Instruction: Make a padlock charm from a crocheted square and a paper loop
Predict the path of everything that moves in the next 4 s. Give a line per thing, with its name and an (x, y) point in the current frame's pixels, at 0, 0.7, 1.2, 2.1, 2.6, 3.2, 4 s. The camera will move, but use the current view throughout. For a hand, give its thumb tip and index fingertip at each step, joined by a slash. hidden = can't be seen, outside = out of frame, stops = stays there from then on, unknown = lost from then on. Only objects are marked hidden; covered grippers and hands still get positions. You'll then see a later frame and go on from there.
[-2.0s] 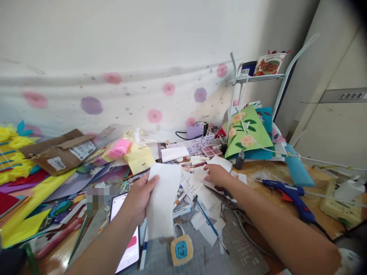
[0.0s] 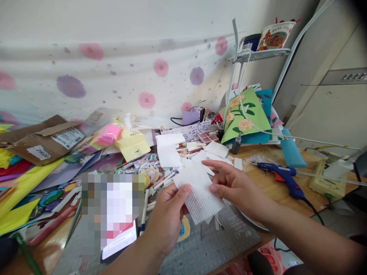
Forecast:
small white paper towel piece: (198, 191) (195, 192) (193, 187) (193, 196) (191, 202) (191, 201) (198, 204)
left hand: (192, 184)/(197, 180) (200, 200)/(194, 178) (192, 186)/(193, 188) (199, 192)/(196, 191) (191, 186)/(186, 201) (188, 185)/(185, 199) (201, 195)/(195, 204)
right hand: (208, 188)/(201, 165) (205, 191)/(198, 182) (202, 195)/(198, 184) (201, 194)/(195, 185) (198, 197)/(192, 193) (197, 195)/(200, 202) (199, 192)/(203, 194)

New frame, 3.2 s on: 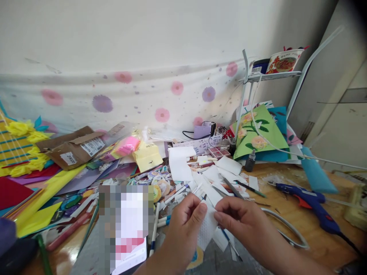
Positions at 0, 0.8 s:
small white paper towel piece: (207, 220) (215, 224)
left hand: (205, 202)/(201, 217) (218, 214)/(211, 224)
right hand: (213, 213)/(216, 223) (217, 210)/(220, 213)

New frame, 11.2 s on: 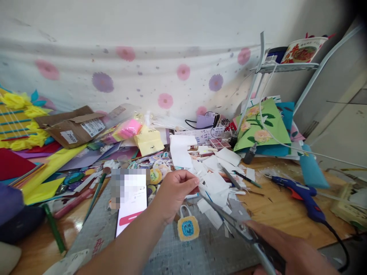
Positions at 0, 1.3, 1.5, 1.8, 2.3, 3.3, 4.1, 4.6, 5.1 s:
narrow white paper strip: (201, 187) (216, 197) (216, 198) (218, 201) (217, 203) (217, 206) (219, 210) (223, 215) (215, 213)
large silver scissors: (241, 228) (247, 186) stops
left hand: (200, 178)/(200, 184) (214, 198)/(209, 195) (215, 197)/(208, 189) (217, 200)/(212, 193) (217, 198)/(214, 199) (222, 206)/(217, 211) (221, 198)/(218, 207) (219, 196)/(214, 204) (213, 191)/(223, 207)
right hand: (260, 262)/(243, 225) (220, 193)/(224, 200) (218, 196)/(223, 202) (221, 199)/(227, 207) (219, 202)/(224, 209) (229, 217)/(217, 185) (229, 209)/(229, 216) (236, 208)/(230, 215) (229, 206)/(224, 211)

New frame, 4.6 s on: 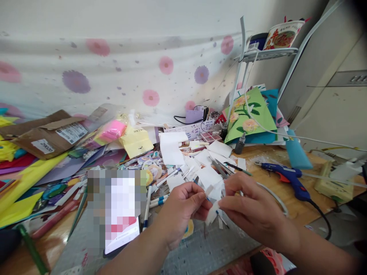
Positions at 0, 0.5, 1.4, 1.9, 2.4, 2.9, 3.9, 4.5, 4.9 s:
narrow white paper strip: (213, 210) (205, 209) (217, 193) (216, 198) (215, 196) (214, 214) (214, 204) (212, 203) (210, 199)
left hand: (209, 191)/(205, 199) (203, 187)/(214, 202) (213, 197)/(212, 200) (218, 200)/(213, 209) (213, 198)/(212, 210) (216, 205)/(211, 211) (214, 209)/(208, 213) (211, 205)/(206, 210) (213, 204)/(205, 210)
right hand: (225, 201)/(219, 209) (219, 200)/(214, 206) (219, 200)/(218, 180) (216, 201)/(215, 189) (219, 197)/(217, 186) (221, 195)/(219, 184) (219, 201)/(217, 190) (218, 198)/(217, 190) (215, 199)/(214, 191)

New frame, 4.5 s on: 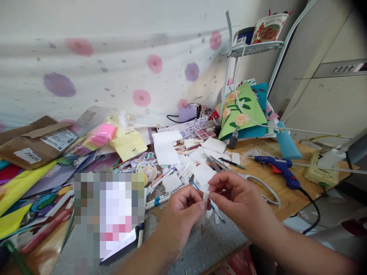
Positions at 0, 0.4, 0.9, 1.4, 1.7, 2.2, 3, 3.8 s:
narrow white paper strip: (206, 201) (203, 197) (206, 197) (207, 205) (207, 209) (206, 204) (211, 191) (202, 185)
left hand: (205, 202)/(200, 208) (206, 202)/(199, 208) (208, 201)/(201, 207) (210, 201)/(204, 207) (210, 199)/(203, 204) (218, 203)/(212, 212) (207, 195)/(209, 209) (198, 186)/(201, 195)
right hand: (211, 195)/(210, 187) (208, 196)/(207, 188) (207, 195)/(204, 196) (208, 191)/(208, 194) (210, 186)/(211, 184) (208, 182)/(211, 181) (217, 177)/(222, 176) (246, 190)/(240, 181)

